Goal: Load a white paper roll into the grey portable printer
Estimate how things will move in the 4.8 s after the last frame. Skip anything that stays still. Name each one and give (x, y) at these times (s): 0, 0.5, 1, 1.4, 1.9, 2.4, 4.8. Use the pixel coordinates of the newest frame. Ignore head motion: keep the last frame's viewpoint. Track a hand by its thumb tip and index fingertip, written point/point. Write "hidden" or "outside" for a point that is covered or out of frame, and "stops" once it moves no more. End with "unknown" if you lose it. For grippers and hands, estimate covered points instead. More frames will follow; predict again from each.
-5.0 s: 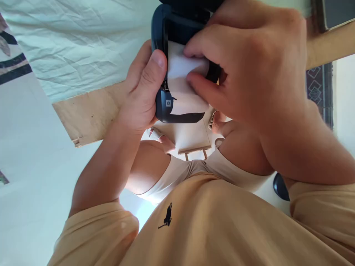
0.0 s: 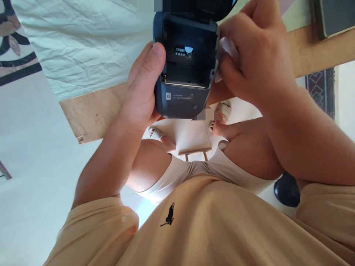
grey portable printer: hidden hidden (182, 68) (181, 67) (183, 65) (187, 62) (185, 67)
thick white paper roll: (227, 53) (239, 42) (194, 40) (185, 59) (186, 65) (192, 90) (190, 61)
right hand: (230, 56)/(217, 40) (238, 63)/(242, 8) (204, 60)/(196, 36) (204, 63)/(192, 66) (220, 56)/(211, 30) (224, 41)/outside outside/(243, 16)

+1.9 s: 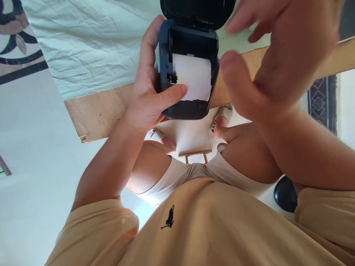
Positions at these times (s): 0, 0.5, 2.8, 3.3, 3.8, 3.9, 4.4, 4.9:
grey portable printer: (187, 70) (192, 67) (189, 73) (195, 82) (184, 68) stops
thick white paper roll: (192, 72) (197, 95) (196, 68) (197, 79) (259, 24) (267, 17) (232, 36) (229, 40)
thin white paper roll with wide core: (289, 15) (289, 15) (289, 15) (289, 15) (289, 15) (289, 15) (289, 15) outside
left hand: (181, 96)/(173, 21) (185, 107)/(176, 22) (172, 46)/(183, 68) (184, 54)/(190, 72) (165, 43)/(182, 33) (163, 42)/(184, 33) (163, 38)/(179, 37) (164, 39)/(174, 38)
right hand: (225, 63)/(217, 38) (229, 49)/(220, 3) (254, 4)/(248, 25) (200, 89)/(195, 52) unknown

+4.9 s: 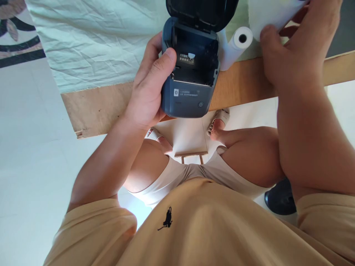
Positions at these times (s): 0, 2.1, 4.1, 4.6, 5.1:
thin white paper roll with wide core: (273, 13) (207, 47) (195, 98) (198, 100) (199, 97)
left hand: (174, 40)/(183, 40) (173, 50)/(179, 39) (195, 67)/(191, 56) (189, 62)/(191, 57) (193, 59)/(192, 51)
right hand: (274, 42)/outside (208, 67)/(205, 38) unknown

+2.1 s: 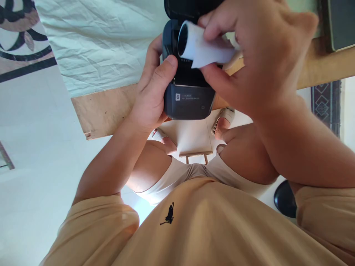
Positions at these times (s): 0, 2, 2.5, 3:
thin white paper roll with wide core: (205, 46) (194, 99) (197, 100) (198, 98)
flat dark box: (341, 24) hidden hidden outside
left hand: (172, 50)/(178, 40) (195, 66)/(191, 55) (189, 62)/(191, 57) (192, 59)/(192, 50)

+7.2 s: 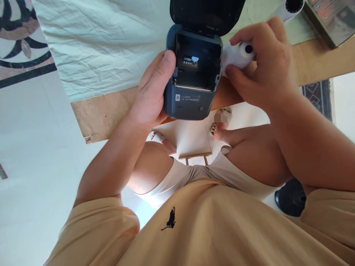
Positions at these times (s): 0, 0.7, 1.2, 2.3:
thick white paper roll: (239, 55) (237, 63) hidden (198, 77)
left hand: (168, 46)/(182, 66) (172, 50)/(190, 64) (180, 55)/(187, 61) (198, 93)/(182, 32)
right hand: (232, 76)/(230, 43) (230, 80)/(226, 53) unknown

